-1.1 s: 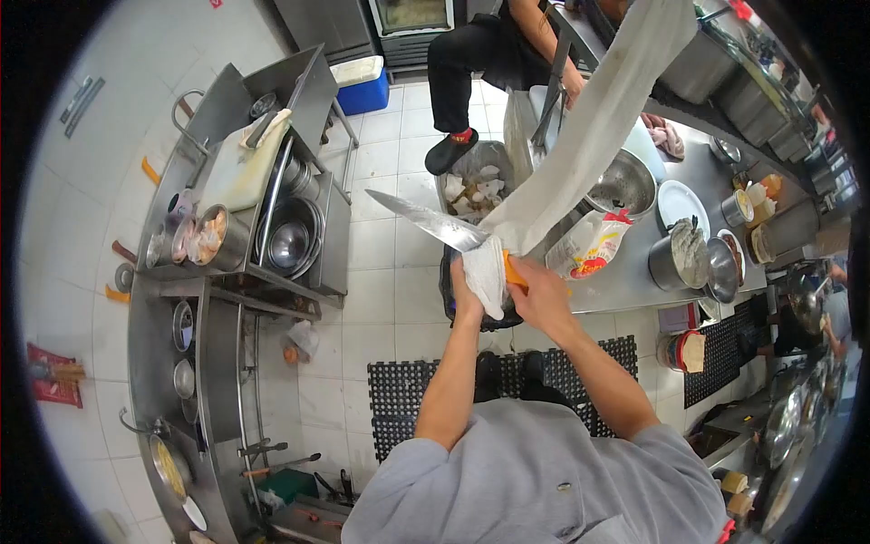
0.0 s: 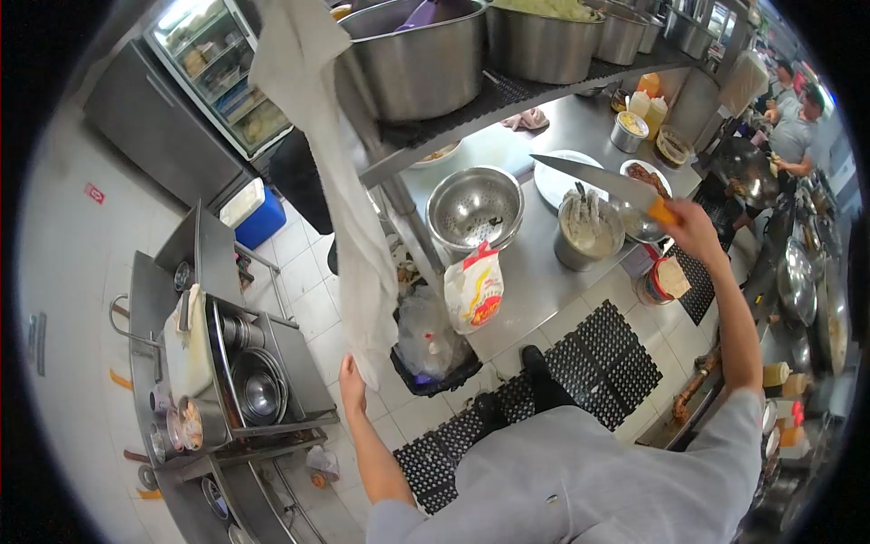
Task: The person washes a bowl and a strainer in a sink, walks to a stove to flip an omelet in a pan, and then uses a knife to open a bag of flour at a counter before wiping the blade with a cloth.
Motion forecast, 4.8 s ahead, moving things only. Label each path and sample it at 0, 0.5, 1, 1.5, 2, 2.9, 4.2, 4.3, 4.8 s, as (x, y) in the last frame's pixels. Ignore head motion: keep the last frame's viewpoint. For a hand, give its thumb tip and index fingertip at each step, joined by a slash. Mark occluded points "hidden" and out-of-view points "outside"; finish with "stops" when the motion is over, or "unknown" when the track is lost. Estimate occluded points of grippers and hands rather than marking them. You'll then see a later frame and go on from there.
knife with orange handle: (623, 188) (495, 155) stops
long white cloth: (345, 190) (375, 161) stops
white, red and yellow flour bag: (473, 290) (473, 290) (473, 290) (473, 290) (482, 299) (381, 342) (481, 266) (475, 258) hidden
left hand: (357, 353)/(359, 348) (420, 416)/(417, 416) (472, 291)/(462, 278) (405, 353)/(401, 343) (482, 272)/(468, 255) (349, 330)/(344, 329) (463, 258)/(458, 253) (448, 284)/(438, 269) outside/(316, 542)
right hand: (662, 223)/(663, 202) (516, 155)/(509, 147) (571, 174)/(557, 165) (533, 333)/(532, 323) (515, 359)/(514, 347) (445, 353)/(467, 317) (432, 374)/(433, 370) (422, 375)/(421, 371) (270, 492)/(272, 490)

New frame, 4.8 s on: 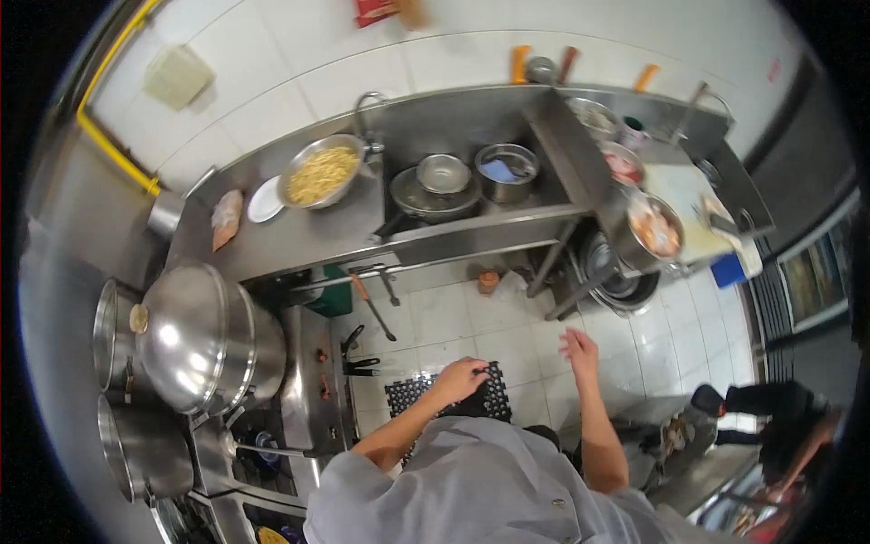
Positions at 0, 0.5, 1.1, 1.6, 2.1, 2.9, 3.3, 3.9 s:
left hand: (488, 376)/(487, 365) (393, 359)/(387, 357) (434, 173)/(433, 178) (418, 217)/(414, 213) (568, 459)/(572, 450) (633, 375)/(630, 372) (629, 480)/(629, 477) outside
right hand: (570, 332)/(566, 328) (386, 134)/(387, 130) (403, 154)/(405, 159) (367, 146)/(360, 153) (374, 218)/(383, 216) (430, 443)/(432, 442) (452, 519)/(451, 517) outside

